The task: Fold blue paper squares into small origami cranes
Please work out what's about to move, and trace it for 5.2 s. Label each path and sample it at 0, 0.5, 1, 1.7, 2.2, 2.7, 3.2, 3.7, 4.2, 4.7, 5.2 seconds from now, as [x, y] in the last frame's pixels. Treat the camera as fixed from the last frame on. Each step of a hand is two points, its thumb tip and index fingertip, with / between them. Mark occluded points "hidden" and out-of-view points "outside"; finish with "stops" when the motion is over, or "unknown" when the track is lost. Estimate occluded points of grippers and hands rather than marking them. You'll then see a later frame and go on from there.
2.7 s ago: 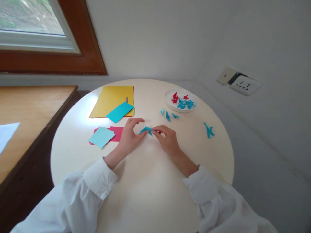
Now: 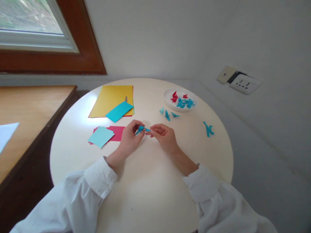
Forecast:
partly folded blue origami paper: [142, 129] [143, 130] [148, 127] [150, 129] [147, 126] [146, 129] [149, 129] [153, 123] [149, 126] [151, 132] [151, 133]
left hand: [144, 130]/[144, 127] [145, 132]/[145, 128] [146, 130]/[145, 128] [148, 133]/[147, 126] [148, 129]/[144, 134] [144, 128]/[144, 129] [146, 128]/[149, 130] [139, 120]/[141, 124] [144, 124]/[143, 126] [150, 130]/[148, 131] [151, 131]/[149, 134]
right hand: [149, 130]/[151, 129] [148, 133]/[150, 126] [152, 129]/[155, 124] [151, 130]/[156, 125] [149, 132]/[153, 124] [150, 130]/[152, 127] [155, 126]/[154, 129] [159, 124]/[160, 124] [155, 128]/[157, 125] [153, 131]/[154, 122] [151, 131]/[153, 120]

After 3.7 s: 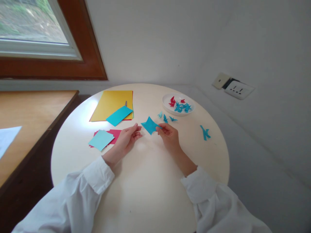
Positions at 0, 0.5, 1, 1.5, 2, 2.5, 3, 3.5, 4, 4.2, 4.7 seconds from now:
partly folded blue origami paper: [150, 126] [146, 129] [148, 135] [148, 136] [148, 138] [148, 139] [144, 135] [145, 136] [146, 134] stops
left hand: [137, 124]/[139, 127] [142, 128]/[141, 129] [147, 132]/[146, 133] [148, 134]/[146, 137] [148, 134]/[147, 140] [148, 136]/[148, 141] [145, 133]/[144, 136] [147, 134]/[145, 137] [147, 134]/[149, 135] [147, 135]/[146, 131] [148, 133]/[148, 134]
right hand: [156, 128]/[157, 127] [152, 131]/[154, 128] [150, 134]/[152, 125] [148, 134]/[151, 124] [148, 136]/[152, 124] [148, 138]/[154, 124] [148, 134]/[150, 130] [146, 138]/[148, 137] [148, 134]/[149, 134] [148, 134]/[149, 134] [147, 134]/[151, 133]

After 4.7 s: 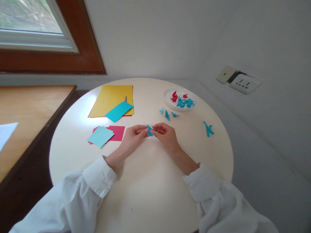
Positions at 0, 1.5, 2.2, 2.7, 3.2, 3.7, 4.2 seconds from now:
left hand: [151, 130]/[150, 131] [148, 128]/[147, 130] [150, 135]/[149, 139] [152, 138]/[150, 140] [150, 130]/[147, 128] [151, 131]/[149, 123] [150, 132]/[151, 125]
right hand: [149, 131]/[153, 129] [146, 137]/[148, 136] [154, 126]/[155, 129] [149, 131]/[150, 134] [152, 129]/[152, 123] [151, 130]/[151, 124] [154, 130]/[152, 128]

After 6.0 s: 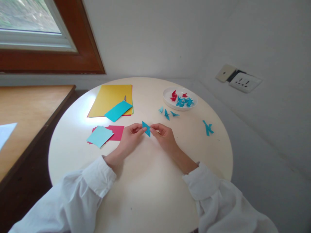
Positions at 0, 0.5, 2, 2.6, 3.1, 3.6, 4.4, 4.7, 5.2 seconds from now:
left hand: [148, 129]/[147, 131] [148, 129]/[142, 131] [149, 130]/[148, 129] [144, 132]/[146, 129] [143, 131]/[148, 129] [149, 129]/[145, 129] [147, 129]/[146, 130] [144, 126]/[143, 129] [139, 123]/[139, 123]
right hand: [150, 129]/[149, 129] [148, 133]/[148, 132] [148, 132]/[145, 127] [149, 132]/[146, 130] [149, 131]/[149, 126] [149, 130]/[150, 129] [145, 135]/[148, 132] [149, 129]/[149, 132] [151, 127]/[151, 129]

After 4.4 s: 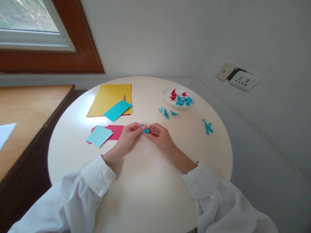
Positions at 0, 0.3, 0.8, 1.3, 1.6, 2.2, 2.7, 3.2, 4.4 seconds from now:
left hand: [147, 128]/[145, 129] [144, 125]/[143, 129] [138, 123]/[139, 122] [150, 131]/[143, 119] [147, 128]/[143, 121] [149, 129]/[147, 126] [150, 129]/[147, 127] [150, 130]/[147, 127] [147, 127]/[144, 128]
right hand: [144, 135]/[147, 132] [148, 129]/[149, 131] [150, 126]/[151, 128] [149, 127]/[150, 129] [150, 127]/[150, 122] [148, 130]/[148, 127] [149, 128]/[149, 129] stops

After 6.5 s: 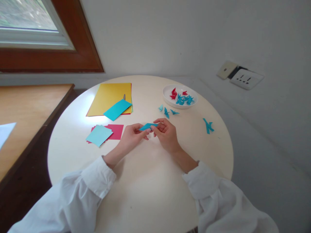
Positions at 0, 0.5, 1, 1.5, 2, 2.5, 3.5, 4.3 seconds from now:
right hand: [150, 126]/[154, 124] [152, 125]/[153, 119] [151, 124]/[154, 123] [150, 124]/[150, 124] [149, 129]/[147, 126] [145, 132]/[145, 130] [147, 134]/[146, 128] [149, 135]/[148, 132]

